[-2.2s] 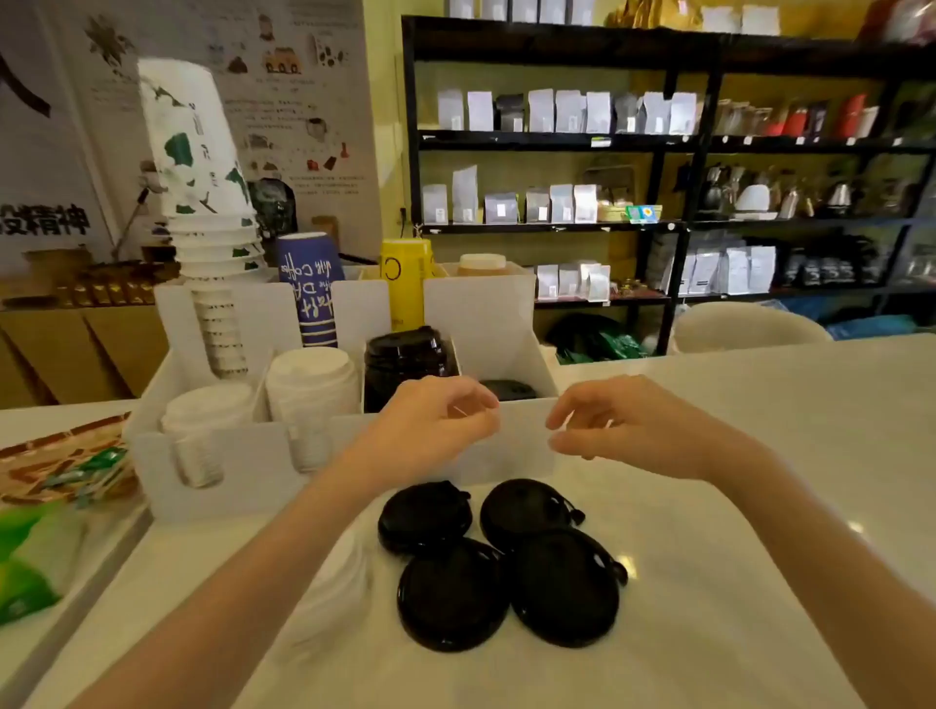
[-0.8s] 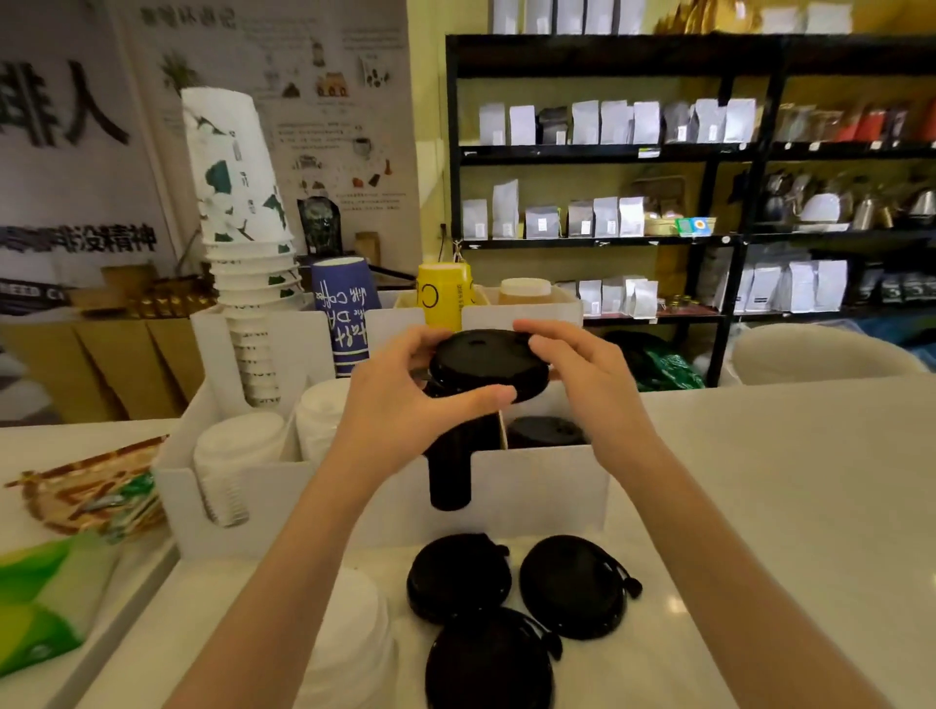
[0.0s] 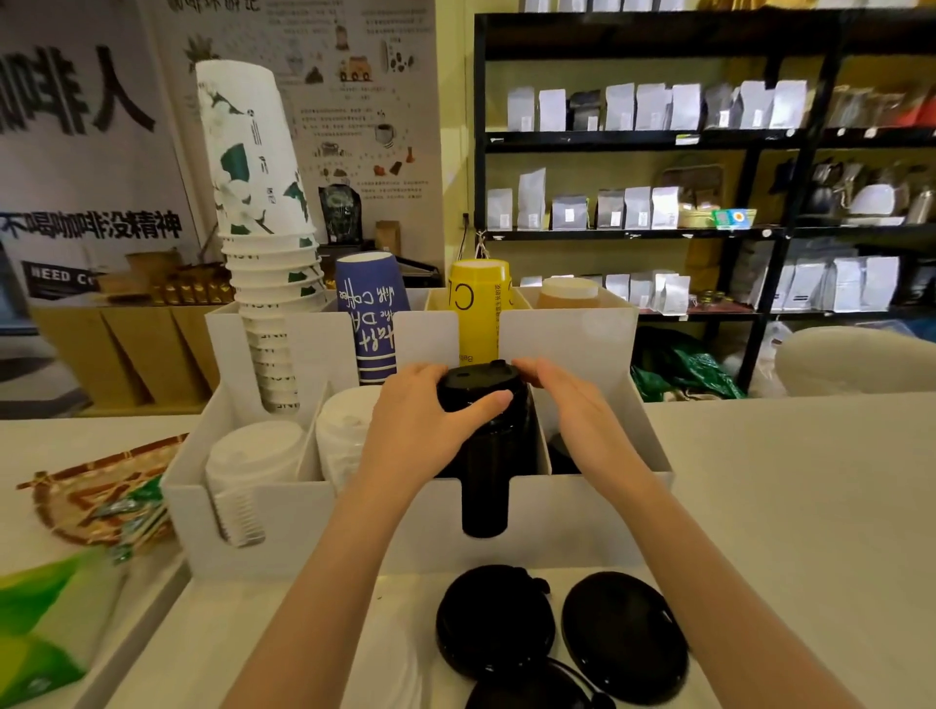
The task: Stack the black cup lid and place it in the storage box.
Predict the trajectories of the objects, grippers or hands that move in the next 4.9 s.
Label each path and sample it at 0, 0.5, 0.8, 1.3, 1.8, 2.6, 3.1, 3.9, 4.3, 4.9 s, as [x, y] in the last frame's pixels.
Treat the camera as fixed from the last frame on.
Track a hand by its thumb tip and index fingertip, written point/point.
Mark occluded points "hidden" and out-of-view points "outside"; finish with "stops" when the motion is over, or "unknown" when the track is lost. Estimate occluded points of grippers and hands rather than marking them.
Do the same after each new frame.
black cup lid: [624, 636] [624, 636] [624, 636] [624, 636] [634, 642] [597, 490] [480, 365] [480, 386] stops
left hand: [511, 390]/[474, 375] [510, 408]/[472, 355] [509, 412]/[473, 365] [566, 420]/[568, 402] [659, 678]/[617, 606] [627, 541]/[610, 452] [514, 392]/[466, 335] [504, 400]/[464, 355] [492, 382]/[464, 345] [560, 682]/[551, 598]
right hand: [540, 359]/[501, 356] [539, 361]/[507, 373] [538, 368]/[516, 386] [643, 443]/[614, 430] [684, 616]/[664, 592] [658, 456]/[627, 431] [535, 343]/[512, 327] [526, 360]/[493, 370] [536, 365]/[525, 335] [598, 624]/[571, 572]

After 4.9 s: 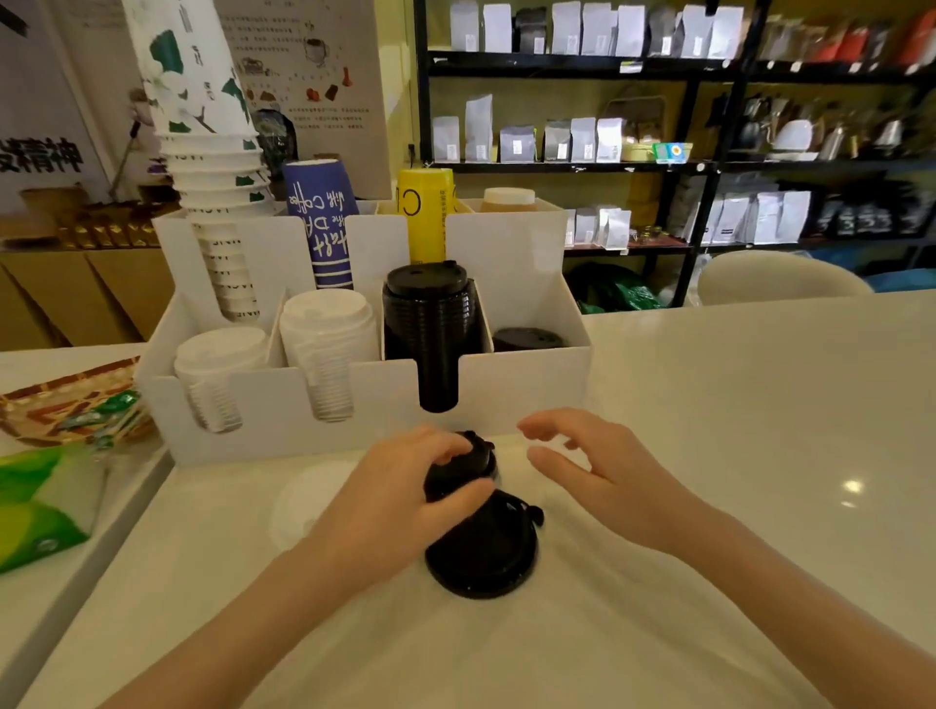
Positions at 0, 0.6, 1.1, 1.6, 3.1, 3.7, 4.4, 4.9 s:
black cup lid: [481, 545] [483, 537] [502, 518] [480, 373] [431, 271] stops
black cup lid: [461, 463] [461, 463] [461, 463] [461, 463] [461, 463] [461, 463] [464, 478] [463, 438]
left hand: [498, 474]/[492, 427] [505, 581]/[474, 495] [530, 584]/[501, 500] [509, 414]/[473, 339] [441, 283]/[413, 250] [431, 281]/[433, 275] [478, 515]/[453, 463] [479, 483]/[459, 419]
right hand: [528, 442]/[508, 414] [522, 521]/[509, 517] [565, 455]/[559, 490] [539, 308]/[532, 347] [473, 251]/[448, 247] [497, 327]/[483, 303] [475, 510]/[483, 450] [488, 474]/[483, 417]

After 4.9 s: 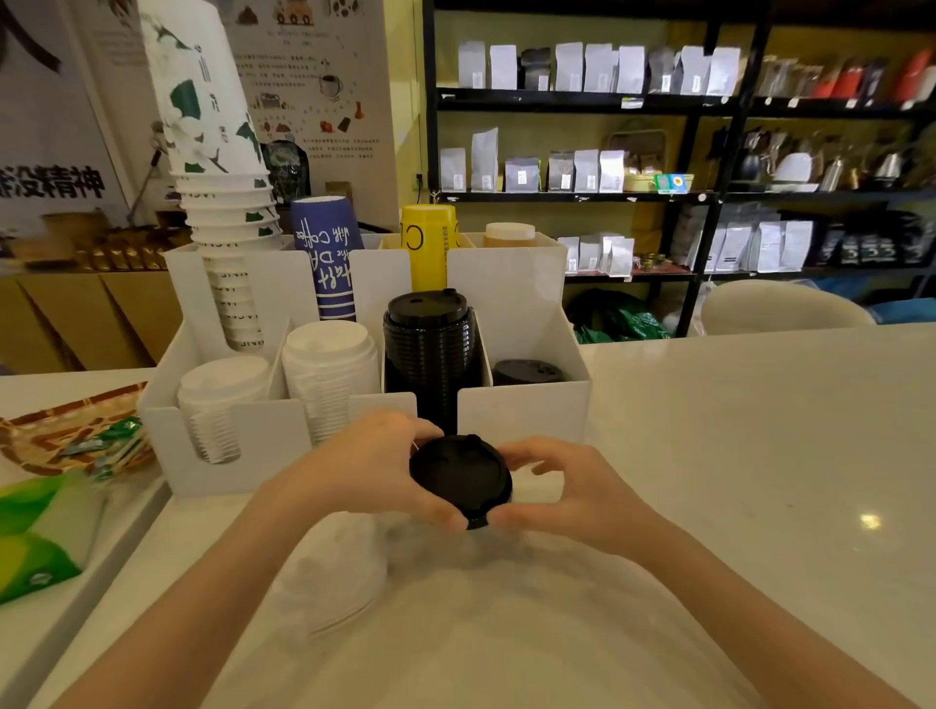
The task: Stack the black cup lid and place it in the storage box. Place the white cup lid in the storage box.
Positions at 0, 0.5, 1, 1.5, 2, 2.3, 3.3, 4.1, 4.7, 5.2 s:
black cup lid: [459, 475] [436, 280] [424, 290] [428, 295] [429, 293] [428, 299] stops
stack of white cup lids: [333, 569] [333, 569] [333, 569] [333, 569] [333, 569] [333, 569] [333, 569] [343, 548] [263, 437] [223, 333]
left hand: [474, 523]/[456, 455] [444, 322]/[422, 243] [414, 313]/[401, 276] [422, 310]/[405, 275] [422, 305]/[402, 268] [423, 305]/[406, 274] [299, 362]/[307, 342] [329, 641]/[305, 502] [232, 514]/[201, 383] [196, 370]/[175, 284]
right hand: [484, 513]/[480, 453] [470, 319]/[473, 263] [450, 309]/[452, 276] [454, 307]/[455, 282] [453, 307]/[452, 280] [450, 309]/[454, 289] [416, 451]/[405, 392] [343, 622]/[355, 503] [251, 492]/[271, 381] [229, 372]/[233, 272]

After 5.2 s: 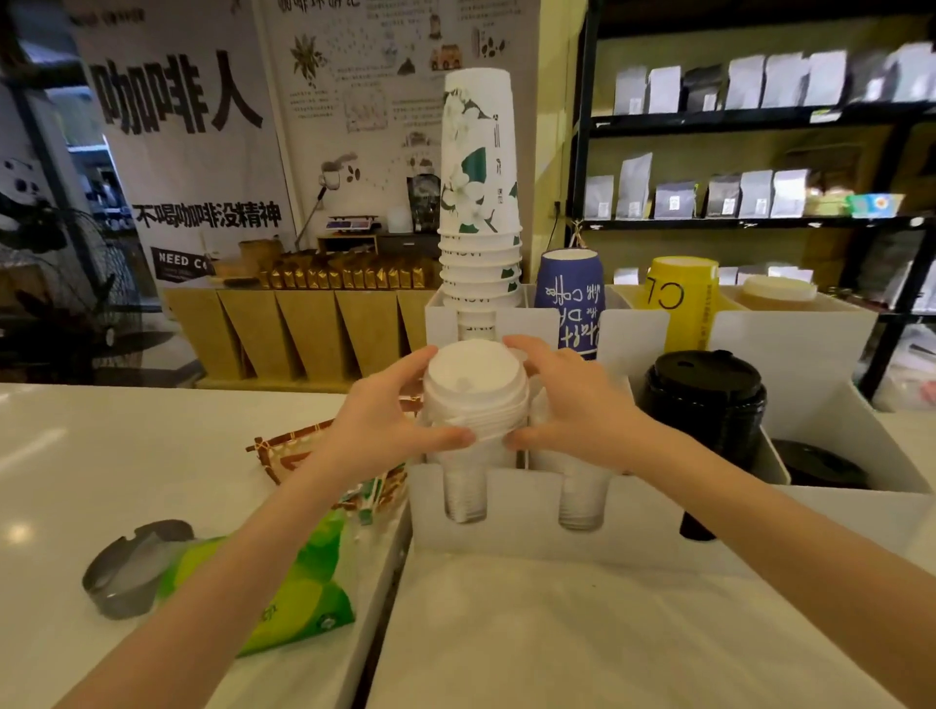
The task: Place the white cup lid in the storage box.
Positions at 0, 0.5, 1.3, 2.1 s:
stack of white cup lids: [475, 390] [476, 409] [468, 423] [476, 418]
left hand: [478, 438]/[448, 342] [475, 447]/[454, 377] [474, 460]/[455, 393] [542, 361]/[526, 331]
right hand: [498, 438]/[500, 333] [491, 442]/[489, 361] [486, 452]/[478, 392] [552, 387]/[550, 291]

